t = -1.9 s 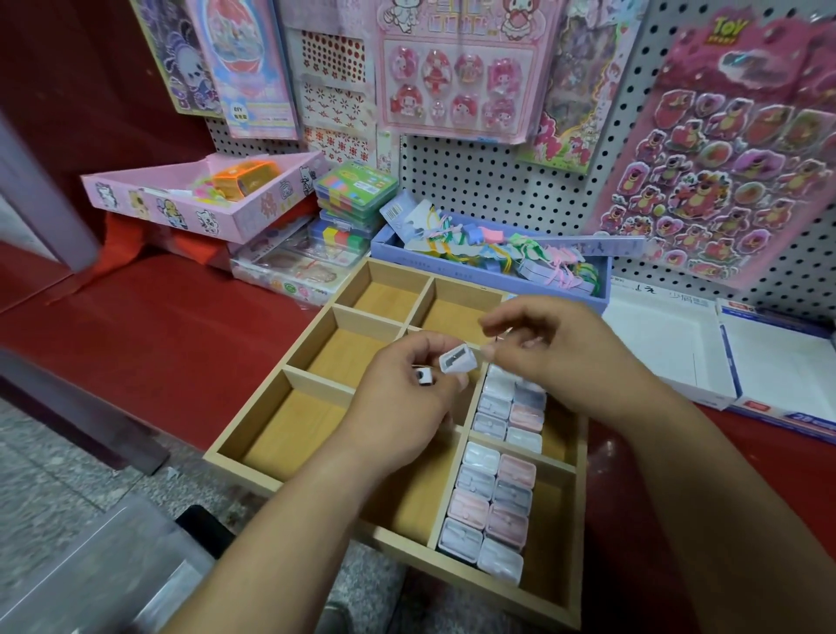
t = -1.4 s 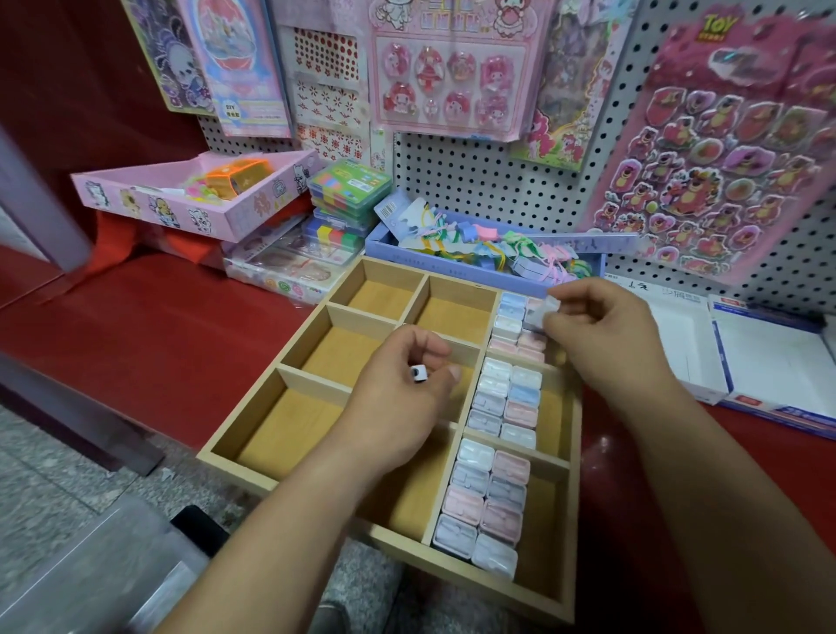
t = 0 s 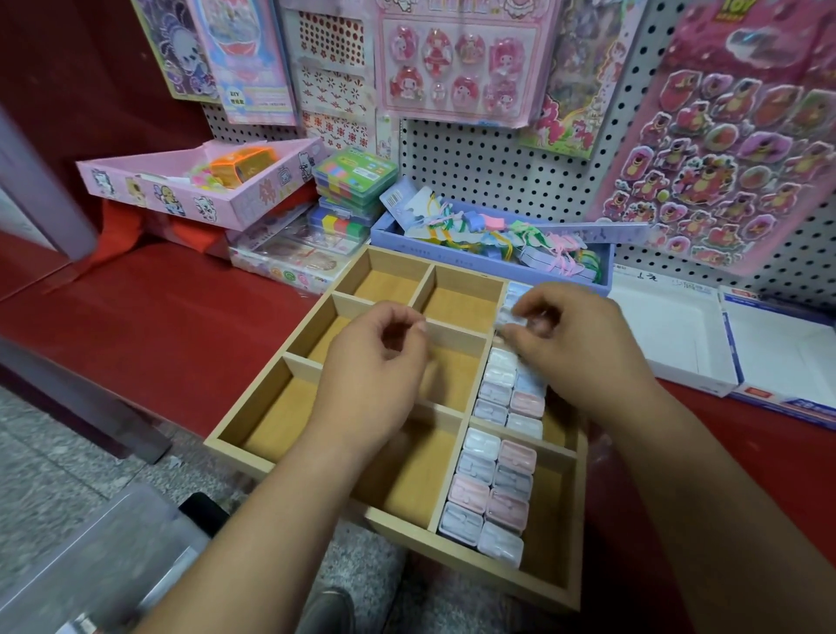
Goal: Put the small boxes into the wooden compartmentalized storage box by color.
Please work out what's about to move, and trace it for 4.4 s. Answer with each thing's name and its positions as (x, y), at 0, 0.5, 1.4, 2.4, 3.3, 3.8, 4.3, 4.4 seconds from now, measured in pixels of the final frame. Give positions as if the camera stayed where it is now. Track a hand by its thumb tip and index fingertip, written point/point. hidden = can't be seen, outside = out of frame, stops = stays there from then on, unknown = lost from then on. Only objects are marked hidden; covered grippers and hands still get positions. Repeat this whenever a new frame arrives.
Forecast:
left hand: (417, 323)/(425, 328) (424, 362)/(401, 332) outside outside outside outside outside outside
right hand: (498, 323)/(510, 319) (508, 324)/(511, 330) outside (144, 562)/(161, 503) (148, 560)/(161, 501) (142, 562)/(154, 505) outside outside

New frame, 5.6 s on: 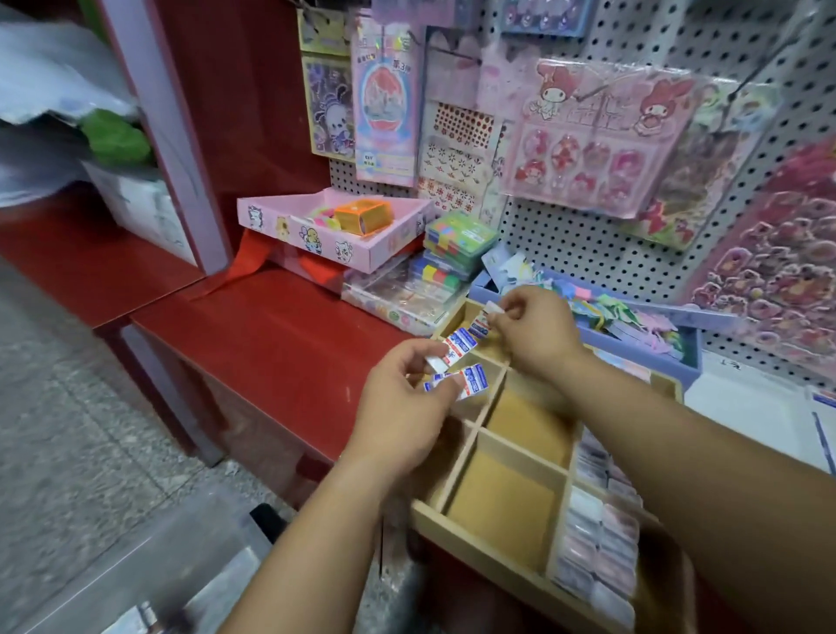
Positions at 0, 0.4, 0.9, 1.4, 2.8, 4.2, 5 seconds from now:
blue and white small box: (482, 323) (471, 308) stops
blue and white small box: (455, 346) (446, 335) (444, 334) (497, 321) (474, 320) (454, 332) (469, 307)
blue and white small box: (462, 382) (453, 363) (455, 361) (450, 359) (441, 348) (433, 354) (429, 336)
left hand: (465, 377)/(454, 352) (450, 360)/(443, 338) (452, 358)/(448, 334) (454, 351)/(449, 346) (446, 358)/(440, 335) (440, 358)/(435, 327) (427, 343)/(427, 335)
right hand: (490, 313)/(499, 313) (476, 303)/(482, 293) (448, 313)/(453, 327) (498, 315)/(506, 310) (486, 323)/(489, 324) (462, 332)/(464, 331) (469, 299)/(476, 285)

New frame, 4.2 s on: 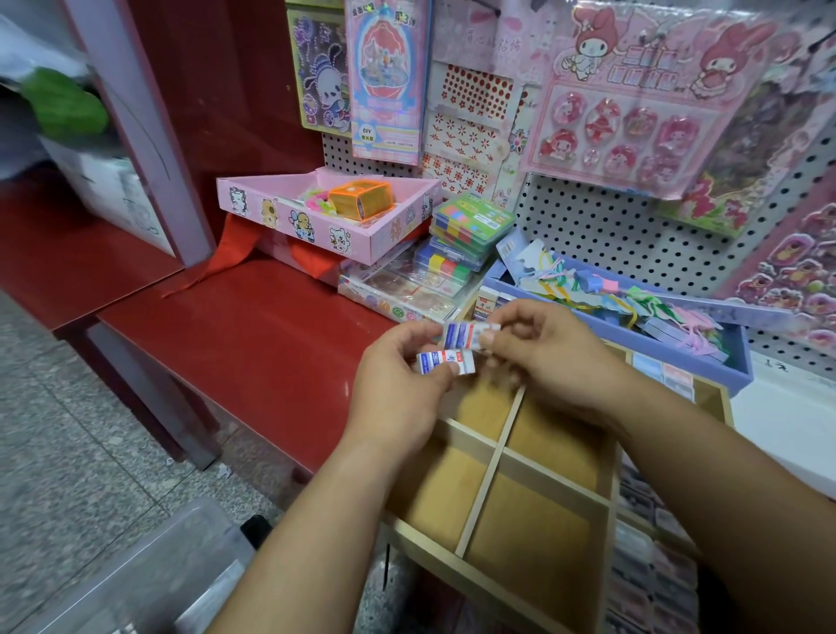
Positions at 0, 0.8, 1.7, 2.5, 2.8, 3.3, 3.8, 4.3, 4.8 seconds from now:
blue and white small box: (470, 336) (484, 303) (470, 334) (470, 334) (470, 334) (469, 331) (468, 327) (473, 318) (488, 298)
blue and white small box: (447, 362) (443, 342) (506, 316) (506, 316) (505, 316) hidden hidden hidden hidden
left hand: (456, 367)/(449, 331) (441, 351)/(440, 341) (424, 366)/(428, 367) (429, 367)/(431, 367) stops
right hand: (481, 336)/(483, 335) (484, 294)/(492, 278) (505, 305)/(515, 299) (507, 305)/(520, 303) (501, 303)/(516, 298) (457, 321)/(480, 330) (436, 330)/(473, 333) (462, 328)/(476, 319) (479, 300)/(494, 286)

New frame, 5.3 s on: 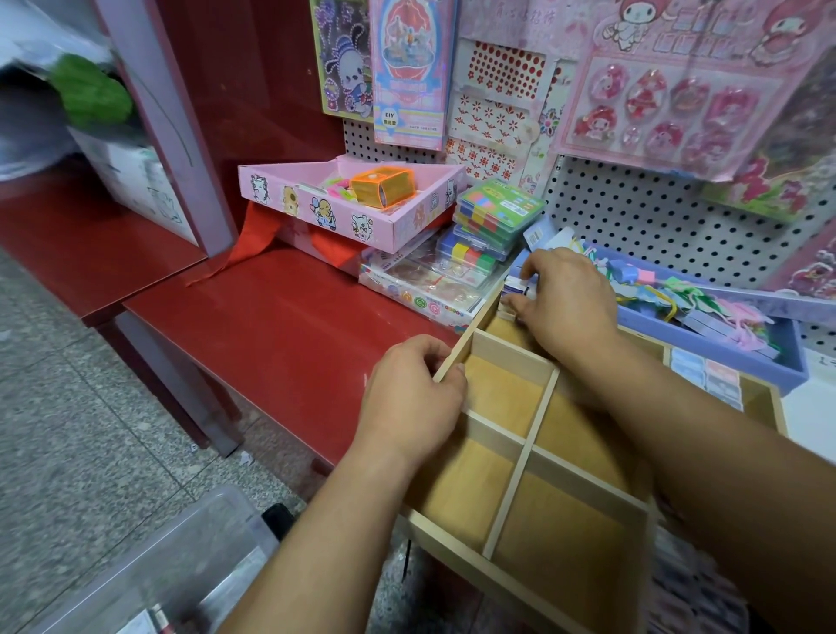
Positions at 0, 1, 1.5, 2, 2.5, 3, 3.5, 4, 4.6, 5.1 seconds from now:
blue and white small box: (517, 288) hidden hidden hidden hidden hidden hidden hidden (536, 305) (536, 305)
tan small box: hidden hidden outside outside outside outside outside outside (576, 561) (623, 340)
white small box: hidden hidden outside outside outside outside outside outside (512, 538) (528, 401)
blue and white small box: hidden hidden hidden hidden hidden hidden outside outside (523, 599) (551, 443)
left hand: (458, 363)/(457, 364) outside outside outside outside outside outside outside/(93, 603) (515, 536)/(548, 519) (530, 407)/(551, 395)
right hand: (505, 292)/(524, 273) outside (216, 564)/(233, 504) (220, 571)/(232, 504) (225, 568)/(236, 503) (224, 568)/(236, 504) (229, 577)/(233, 510) outside/(119, 612) (578, 547)/(586, 535) (626, 336)/(631, 326)

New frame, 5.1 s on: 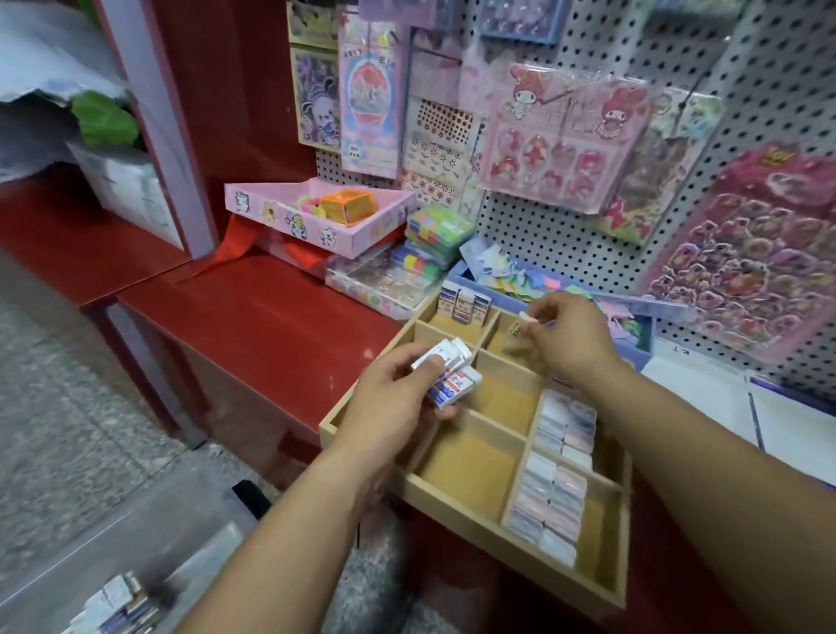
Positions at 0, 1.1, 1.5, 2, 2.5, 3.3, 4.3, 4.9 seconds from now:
white small box: (438, 356) (451, 354) (480, 342) (420, 322) (420, 325) stops
blue and white small box: (457, 352) (420, 343) (409, 340) (357, 330) (375, 330) (476, 298) hidden hidden
blue and white small box: hidden hidden hidden hidden hidden (400, 339) (397, 337) (450, 297)
blue and white small box: (453, 386) (454, 381) (419, 365) (374, 356) (394, 358) (401, 359) (403, 357) (386, 341)
left hand: (440, 362)/(454, 353) (459, 364)/(455, 351) (412, 356)/(417, 332) (372, 349)/(370, 329) (397, 347)/(392, 333) (394, 348)/(400, 334) (396, 349)/(398, 332) (394, 349)/(385, 334)
right hand: (524, 322)/(528, 316) (464, 353)/(463, 348) (485, 339)/(495, 330) (415, 324)/(423, 316) (410, 317)/(412, 334) (485, 302)/(488, 298) (403, 329)/(406, 331) (445, 296)/(455, 288)

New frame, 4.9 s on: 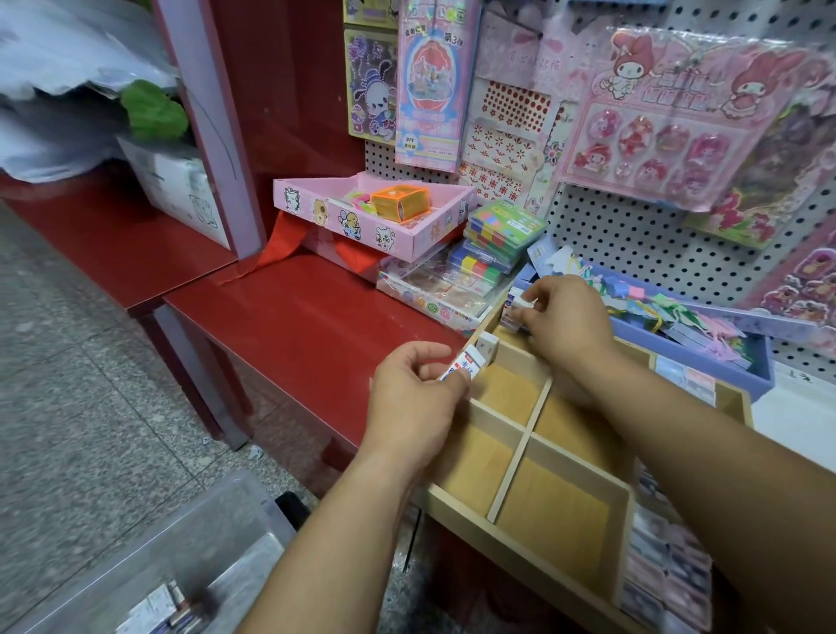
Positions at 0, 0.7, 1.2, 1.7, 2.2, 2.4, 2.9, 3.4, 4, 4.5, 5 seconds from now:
blue and white small box: (462, 366) (467, 361) (537, 323) (527, 323) (541, 348) (551, 367) hidden hidden hidden hidden hidden
left hand: (464, 372)/(454, 353) (462, 367)/(463, 356) (441, 382)/(434, 360) (451, 382)/(445, 384) (419, 368)/(410, 386) (256, 458)/(257, 477) outside outside outside outside outside
right hand: (514, 306)/(525, 297) (487, 293)/(500, 319) (535, 312)/(548, 311) (531, 307)/(540, 302) (466, 365)/(474, 376) (317, 511)/(341, 507) (246, 533)/(273, 505) (233, 559)/(269, 499) (239, 558)/(268, 496) stops

